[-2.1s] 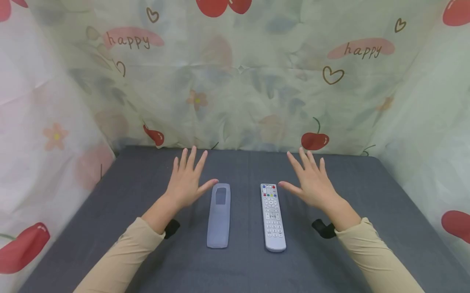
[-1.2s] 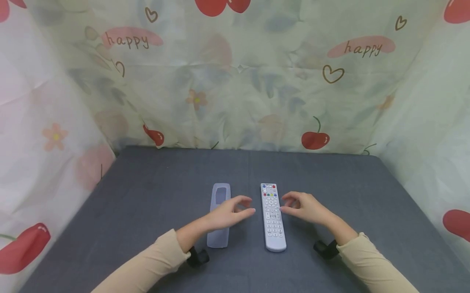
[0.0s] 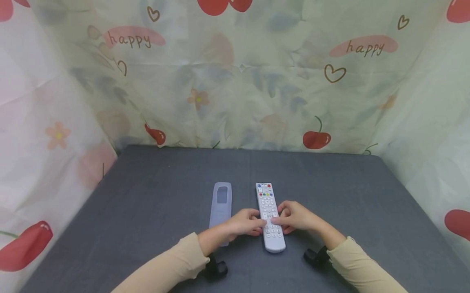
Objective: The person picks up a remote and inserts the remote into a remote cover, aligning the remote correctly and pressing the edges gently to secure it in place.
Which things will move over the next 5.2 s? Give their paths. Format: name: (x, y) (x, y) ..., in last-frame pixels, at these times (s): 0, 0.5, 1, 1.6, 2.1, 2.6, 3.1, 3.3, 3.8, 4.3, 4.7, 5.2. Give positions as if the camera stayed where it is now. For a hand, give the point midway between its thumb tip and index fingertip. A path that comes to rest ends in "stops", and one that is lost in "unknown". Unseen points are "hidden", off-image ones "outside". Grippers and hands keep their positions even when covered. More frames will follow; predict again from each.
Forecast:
white remote control: (269, 216) (264, 210) (258, 205) (251, 195) (249, 191) (251, 188) (249, 183) (248, 193) stops
left hand: (262, 215) (257, 209) (252, 202) (245, 192) (243, 189) (243, 188) (244, 183) (246, 183) (243, 184) stops
right hand: (272, 214) (268, 210) (262, 205) (256, 195) (253, 193) (255, 188) (256, 188) (256, 189) (259, 184) (255, 186) (253, 188) (252, 191)

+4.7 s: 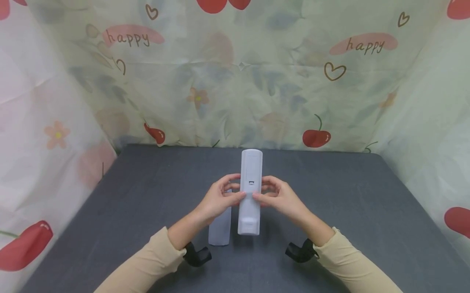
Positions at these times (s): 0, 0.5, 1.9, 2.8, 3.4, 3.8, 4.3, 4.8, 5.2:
white remote control: (250, 192) (248, 193) (246, 183) (242, 174) (241, 174) (239, 175) (237, 175) stops
left hand: (244, 183) (242, 184) (215, 201) (214, 200) (214, 200) (214, 200) (214, 200) (213, 196) (214, 193)
right hand: (253, 187) (251, 190) (249, 180) (245, 173) (244, 173) (242, 174) (238, 173) stops

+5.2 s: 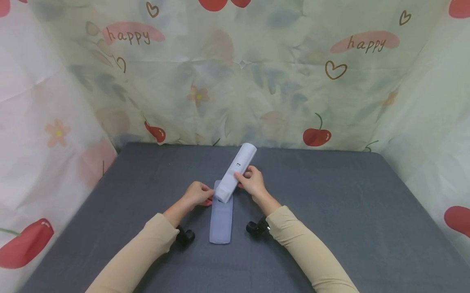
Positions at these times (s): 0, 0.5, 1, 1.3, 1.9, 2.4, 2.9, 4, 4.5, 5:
white remote control: (236, 173) (237, 173) (237, 174) (236, 173) (233, 173) (231, 174) (230, 174) (240, 164) (239, 157) (242, 155)
translucent silicone remote cover: (222, 212) (221, 211) (221, 211) (222, 211) (222, 211) (221, 213) (221, 213) (239, 212) (243, 208) (241, 207)
left hand: (215, 192) (215, 190) (215, 190) (215, 190) (215, 189) (216, 189) (217, 190) (236, 183) (238, 180) (237, 177)
right hand: (238, 172) (240, 172) (240, 172) (238, 171) (236, 170) (234, 170) (234, 170) (243, 158) (252, 167) (254, 185)

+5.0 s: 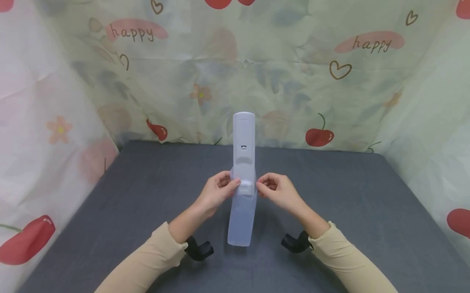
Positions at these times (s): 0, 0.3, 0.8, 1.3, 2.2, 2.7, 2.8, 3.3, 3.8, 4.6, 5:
white remote control: (245, 155) (245, 154) (248, 156) (250, 158) (255, 159) (262, 153) (262, 153) (259, 155) (256, 157) (254, 160) (254, 161)
translucent silicone remote cover: (243, 207) (245, 206) (248, 207) (251, 209) (250, 206) (254, 202) (254, 202) (253, 203) (251, 204) (249, 207) (248, 210)
right hand: (256, 184) (256, 182) (258, 181) (260, 179) (256, 171) (260, 166) (260, 166) (258, 167) (257, 169) (255, 172) (255, 175)

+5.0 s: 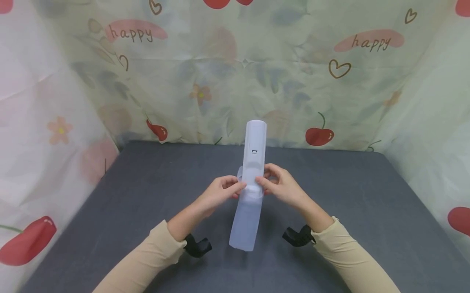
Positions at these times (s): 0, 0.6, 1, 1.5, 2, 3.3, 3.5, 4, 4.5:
white remote control: (254, 160) (247, 160) (248, 159) (243, 156) (248, 159) (254, 164) (255, 164) (260, 158) (257, 162)
translucent silicone remote cover: (248, 209) (250, 208) (250, 207) (246, 203) (247, 206) (252, 207) stops
right hand: (255, 174) (258, 172) (263, 172) (259, 181) (260, 183) (256, 173) stops

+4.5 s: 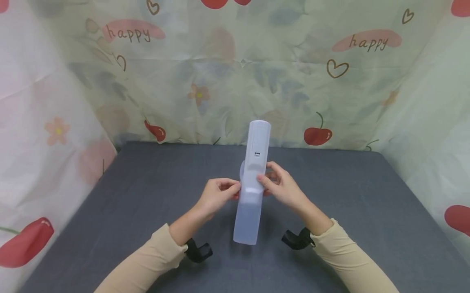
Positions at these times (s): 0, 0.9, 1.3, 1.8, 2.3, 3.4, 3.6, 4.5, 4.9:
white remote control: (256, 162) (254, 166) (250, 168) (250, 166) (246, 163) (250, 169) (252, 171) (260, 165) (258, 167)
left hand: (242, 184) (246, 185) (248, 187) (246, 186) (244, 181) (247, 188) (248, 191) (245, 185) (244, 184)
right hand: (256, 171) (256, 175) (256, 175) (264, 174) (259, 184) (262, 181) (261, 178) (262, 171) (259, 172)

